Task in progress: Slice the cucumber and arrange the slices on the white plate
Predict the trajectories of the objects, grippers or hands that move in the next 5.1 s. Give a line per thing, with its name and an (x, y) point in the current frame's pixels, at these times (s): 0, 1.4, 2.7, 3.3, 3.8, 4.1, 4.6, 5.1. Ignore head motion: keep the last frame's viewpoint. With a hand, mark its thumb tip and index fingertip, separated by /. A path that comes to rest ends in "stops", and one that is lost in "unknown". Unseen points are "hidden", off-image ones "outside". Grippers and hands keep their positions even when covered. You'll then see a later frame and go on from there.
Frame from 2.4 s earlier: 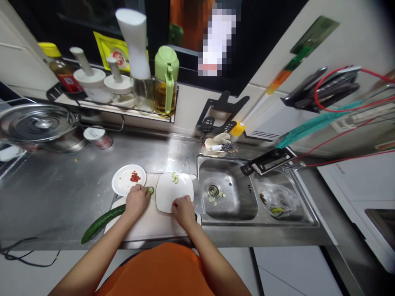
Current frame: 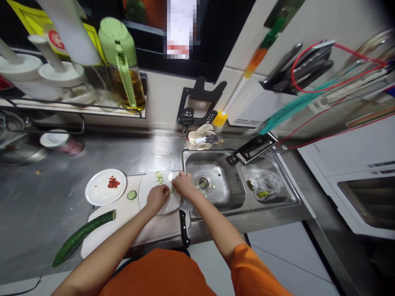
thin cucumber slice: hidden hidden (134, 194) (133, 194) (134, 194) (134, 194) (150, 194) (168, 200)
left hand: (167, 191)/(168, 192) (170, 192)/(172, 192) (130, 195)/(131, 193) (128, 194)/(133, 192) (129, 195)/(131, 198) (129, 196)/(131, 198) (147, 196)/(147, 196) (168, 196)/(168, 197)
right hand: (176, 184)/(175, 186) (179, 196)/(177, 186) (169, 206)/(168, 202) (163, 202)/(161, 202) (160, 202)/(159, 201) (154, 201)/(153, 199) (153, 197)/(150, 192) (170, 199)/(169, 199)

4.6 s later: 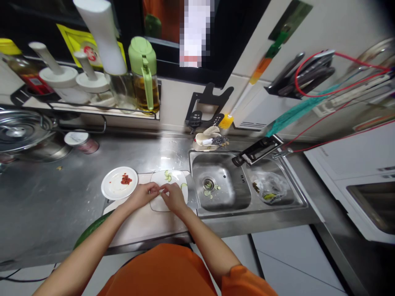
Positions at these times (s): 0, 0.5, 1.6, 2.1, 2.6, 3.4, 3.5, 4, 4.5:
thin cucumber slice: (160, 191) (177, 197) (181, 187) stops
left hand: (158, 192)/(158, 192) (177, 194)/(177, 195) (178, 183)/(180, 182) (179, 182)/(181, 182) (180, 183)/(181, 183) (172, 181)/(173, 181) (161, 182)/(162, 182) (137, 192)/(139, 192) (139, 192)/(140, 192)
right hand: (164, 193)/(160, 189) (180, 196)/(178, 196) (187, 189)/(186, 187) (187, 188)/(185, 188) (186, 188)/(184, 189) (188, 191)/(186, 192) (189, 193)/(186, 194) (178, 201)/(176, 203) (174, 203)/(172, 203)

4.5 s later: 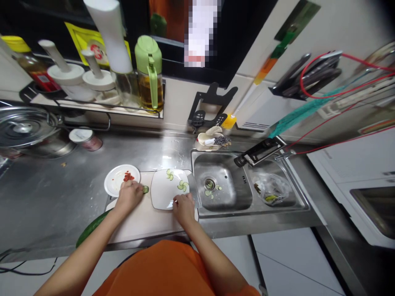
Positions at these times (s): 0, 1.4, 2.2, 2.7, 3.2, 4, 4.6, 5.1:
thin cucumber slice: (145, 189) (171, 197) (169, 202) stops
thin cucumber slice: hidden hidden hidden hidden hidden hidden (145, 190) (156, 191)
left hand: (141, 190)/(142, 190) (166, 194)/(168, 192) (167, 196)/(168, 196) (168, 196)/(168, 197) (167, 198)/(168, 197) (150, 191)/(152, 187) (143, 189)/(143, 187) (154, 190)/(153, 189)
right hand: (176, 201)/(174, 202) (175, 199)/(174, 196) (173, 201)/(172, 202) (172, 210)/(169, 208) (172, 212)/(169, 209) (173, 209)/(171, 207) (173, 209)/(171, 208) (168, 194)/(165, 190)

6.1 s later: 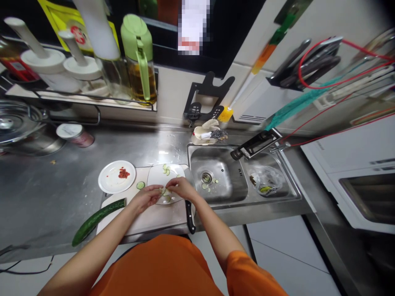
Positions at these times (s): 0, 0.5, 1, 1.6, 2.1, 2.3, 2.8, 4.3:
thin cucumber slice: hidden hidden hidden hidden hidden hidden (142, 184) (157, 186)
left hand: (162, 191)/(163, 187) (164, 197)/(164, 196) (163, 198)/(164, 197) (162, 198)/(164, 198) (163, 198)/(165, 200) (160, 197)/(161, 197) (139, 184)/(139, 185) (155, 186)/(156, 185)
right hand: (169, 187)/(166, 189) (170, 190)/(168, 191) (169, 190)/(168, 193) (169, 190)/(168, 193) (168, 190)/(169, 193) (170, 191)/(170, 193) (174, 196)/(172, 198) (159, 183)/(158, 184)

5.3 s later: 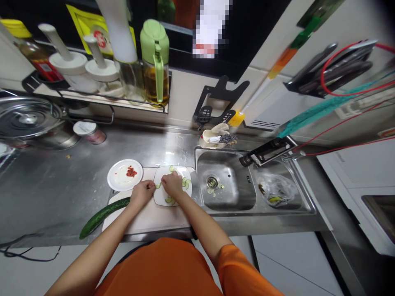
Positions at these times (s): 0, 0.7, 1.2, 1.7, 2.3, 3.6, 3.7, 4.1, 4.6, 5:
thin cucumber slice: hidden hidden hidden (147, 185) (148, 185) (160, 188) stops
left hand: (154, 187)/(154, 187) (154, 186)/(155, 184) (154, 186)/(155, 184) (144, 184)/(144, 181) (144, 185)/(144, 187) (160, 187)/(158, 185) (160, 185)/(158, 183) (156, 181)/(158, 181) stops
right hand: (164, 180)/(163, 183) (166, 188)/(162, 185) (167, 189)/(162, 184) (170, 190)/(165, 186) (169, 195)/(165, 193) (164, 190)/(163, 191) (165, 189)/(163, 189) (165, 186)/(166, 185) stops

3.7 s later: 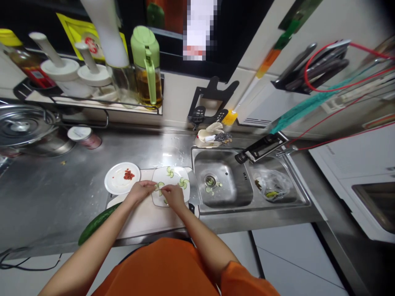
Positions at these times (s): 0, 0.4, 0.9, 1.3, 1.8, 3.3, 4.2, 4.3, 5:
left hand: (158, 186)/(156, 185) (154, 183)/(156, 182) (155, 181)/(157, 182) (155, 181)/(157, 183) (156, 181)/(157, 180) (121, 172)/(123, 172) (125, 173)/(126, 173) stops
right hand: (163, 189)/(161, 189) (163, 187)/(164, 186) (163, 186)/(164, 186) (164, 186)/(163, 186) (163, 186)/(162, 186) (172, 204)/(171, 206) (178, 195)/(177, 196) (176, 195)/(176, 196) (175, 194)/(174, 195)

